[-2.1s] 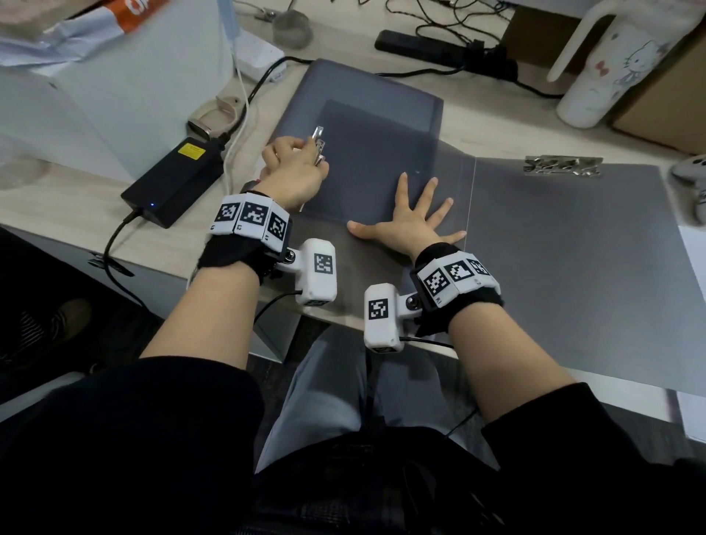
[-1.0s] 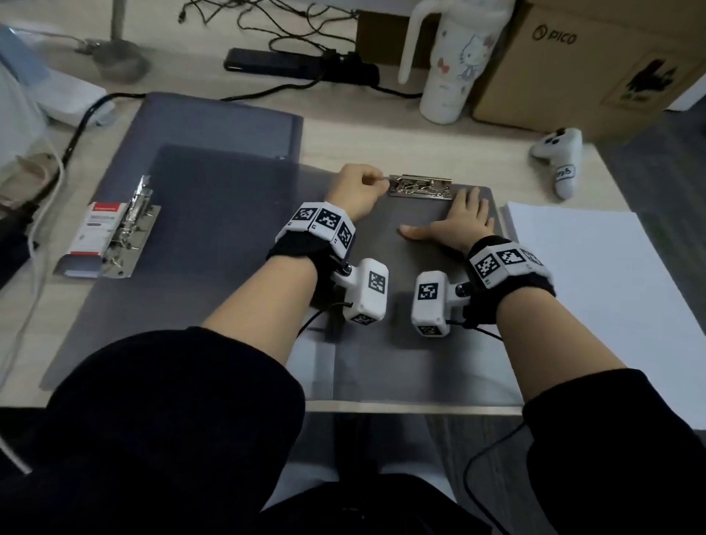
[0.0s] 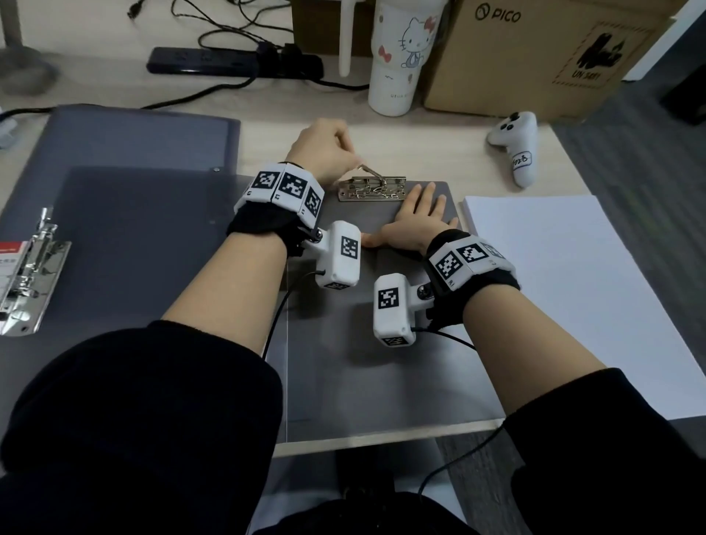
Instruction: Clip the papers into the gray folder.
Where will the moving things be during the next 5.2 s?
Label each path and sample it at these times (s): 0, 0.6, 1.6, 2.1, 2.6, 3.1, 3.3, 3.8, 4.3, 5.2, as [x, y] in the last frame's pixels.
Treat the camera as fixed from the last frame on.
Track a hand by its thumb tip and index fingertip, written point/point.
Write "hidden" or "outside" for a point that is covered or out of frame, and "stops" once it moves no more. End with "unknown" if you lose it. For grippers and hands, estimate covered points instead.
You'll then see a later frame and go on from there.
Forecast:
sheaf of white paper: [579, 296] [579, 296] [579, 296] [579, 296] [586, 295] [604, 283] [604, 284] [596, 287] [593, 278] [687, 224]
left hand: [357, 161]/[350, 158] [399, 143]/[404, 150] [458, 265]/[462, 261] [566, 313]/[587, 306] [572, 325]/[580, 319] [613, 305]/[621, 327] [605, 310]/[610, 328] [589, 313]/[587, 328] [598, 319]/[610, 330] [494, 200]/[496, 218]
right hand: [352, 241]/[418, 190] [363, 235]/[417, 190] [492, 286]/[492, 280] [607, 335]/[658, 313] [618, 342]/[700, 315] [614, 327]/[605, 309] [613, 337]/[610, 311] [620, 347]/[623, 303] [601, 349]/[634, 303] outside

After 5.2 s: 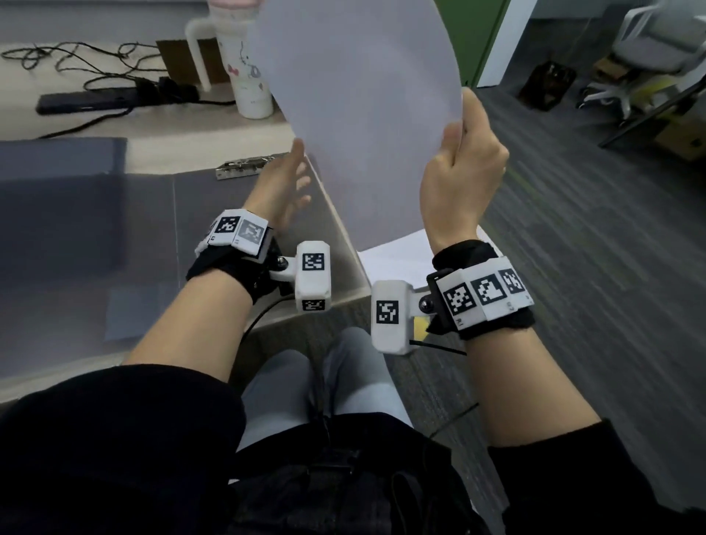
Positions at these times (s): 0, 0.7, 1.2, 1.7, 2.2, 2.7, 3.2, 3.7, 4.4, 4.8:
sheaf of white paper: [364, 110] [231, 112] [233, 119] [234, 136] [265, 241] [250, 232] stops
left hand: [303, 141]/[316, 157] [149, 148]/[176, 144] [141, 151]/[172, 162] [148, 166]/[166, 153] [194, 243]/[202, 221] [182, 238]/[208, 219] [179, 241]/[196, 222] [182, 238]/[195, 221] [181, 223]/[178, 218] [226, 191]/[220, 172]
right hand: [459, 129]/[453, 84] [291, 175]/[301, 169] [292, 171]/[302, 168] [307, 151]/[314, 146] [341, 220]/[336, 203] [331, 214]/[321, 197] [323, 222]/[322, 211] [322, 219]/[318, 214] [315, 213]/[322, 206] [270, 192]/[282, 182]

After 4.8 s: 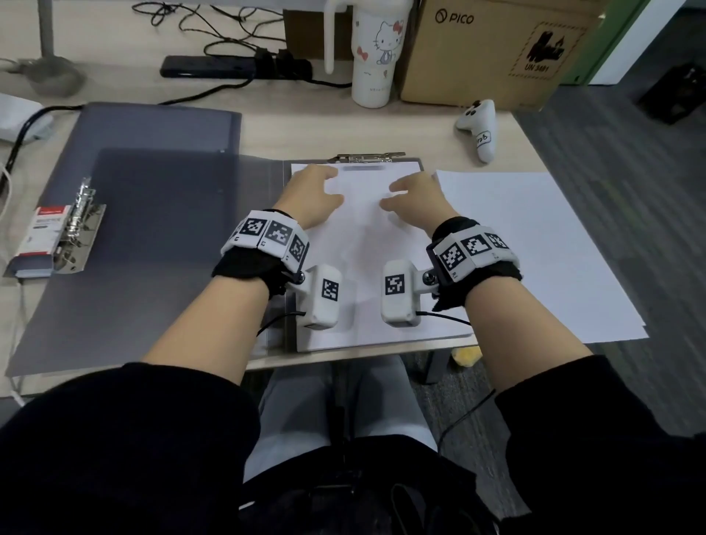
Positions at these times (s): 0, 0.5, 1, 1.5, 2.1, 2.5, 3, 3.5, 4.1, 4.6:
sheaf of white paper: [362, 248] [360, 246] [368, 249] [367, 250] [366, 250] [384, 254] stops
sheaf of white paper: [532, 248] [532, 248] [532, 248] [532, 248] [532, 248] [532, 248] [532, 248] [522, 248] [575, 275] [561, 278]
left hand: [339, 194]/[333, 169] [347, 204]/[332, 185] [352, 117]/[342, 120] [328, 146]/[330, 144] [321, 154]/[325, 155] [341, 159]/[340, 150] [423, 235]/[428, 237] [465, 255]/[448, 256] [507, 271]/[497, 265] [508, 273]/[491, 260]
right hand: [385, 201]/[395, 189] [359, 188]/[393, 164] [365, 185]/[365, 148] [363, 184]/[365, 151] [362, 184]/[364, 151] [372, 196]/[377, 159] [452, 237]/[443, 218] [547, 281]/[607, 273] [627, 304]/[676, 306] [632, 310]/[633, 297]

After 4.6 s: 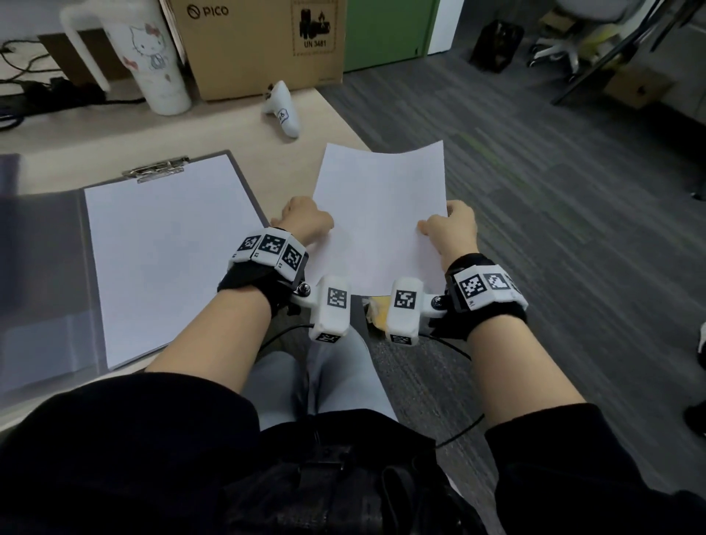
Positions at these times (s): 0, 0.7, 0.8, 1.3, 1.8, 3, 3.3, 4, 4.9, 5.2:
gray folder with metal clips: [86, 278] [86, 278] [86, 278] [86, 278] [86, 278] [86, 278] [86, 278] [28, 256] outside outside
sheaf of white paper: [381, 218] [267, 70] [229, 70] [186, 113] [136, 118] [58, 191] [35, 258] outside outside outside
left hand: [328, 228]/[321, 222] [142, 60]/[137, 63] [84, 65]/[81, 70] [55, 147]/[68, 174] outside/[21, 198] outside outside outside outside outside
right hand: [424, 224]/[425, 213] [360, 99]/[360, 69] [319, 109]/[318, 84] [245, 169]/[249, 163] [202, 173]/[206, 166] [115, 220]/[120, 208] [96, 261]/[101, 251] [50, 283]/[88, 272] [52, 280]/[80, 239] [54, 284]/[75, 257]

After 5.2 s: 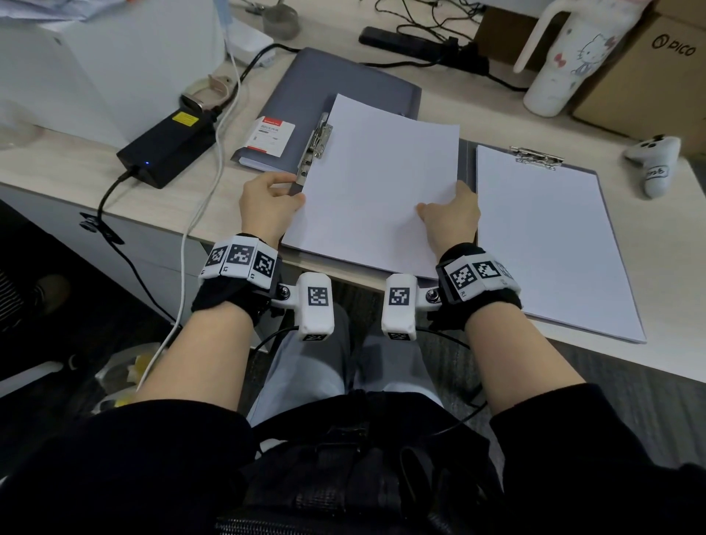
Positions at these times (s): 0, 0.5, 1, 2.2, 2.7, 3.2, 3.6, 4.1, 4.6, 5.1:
gray folder with metal clips: [469, 176] [469, 176] [469, 176] [469, 176] [469, 176] [469, 176] [462, 196] [478, 197] [527, 198] [611, 223]
sheaf of white paper: [381, 188] [382, 188] [379, 189] [380, 186] [380, 186] [380, 188] [377, 188] [394, 156] hidden hidden
left hand: [301, 196]/[298, 179] [304, 194]/[299, 176] [301, 191]/[293, 172] [307, 127]/[315, 129] [304, 174]/[291, 168] [304, 177]/[291, 179] [312, 193]/[294, 198] [346, 141]/[332, 111] [553, 112]/[559, 99] [599, 213]/[580, 241]
right hand: [425, 204]/[442, 192] [431, 206]/[452, 194] [369, 200]/[408, 155] [317, 215]/[344, 139] [318, 215]/[345, 138] [318, 215]/[345, 139] [336, 224]/[388, 160] [376, 177]/[415, 168] [601, 140]/[544, 130] [700, 258]/outside

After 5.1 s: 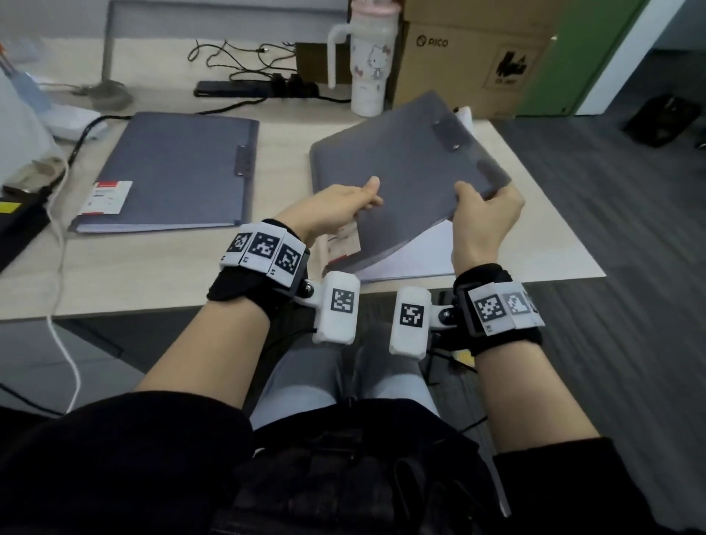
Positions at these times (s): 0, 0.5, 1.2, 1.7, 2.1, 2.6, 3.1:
gray folder with metal clips: [403, 182] [387, 212] [369, 210] [287, 186] [202, 170] [186, 162] [185, 162]
left hand: [378, 176]/[388, 203] [353, 198]/[343, 198] [323, 218]/[304, 214] [212, 192]/[209, 192] [126, 181]/[121, 194] [115, 164]/[98, 154] [116, 180]/[100, 162]
right hand: [457, 187]/[468, 156] [477, 225]/[484, 213] [407, 227]/[440, 223] [341, 196]/[356, 194] [253, 177]/[258, 173] [224, 175]/[230, 164] [222, 176]/[234, 161]

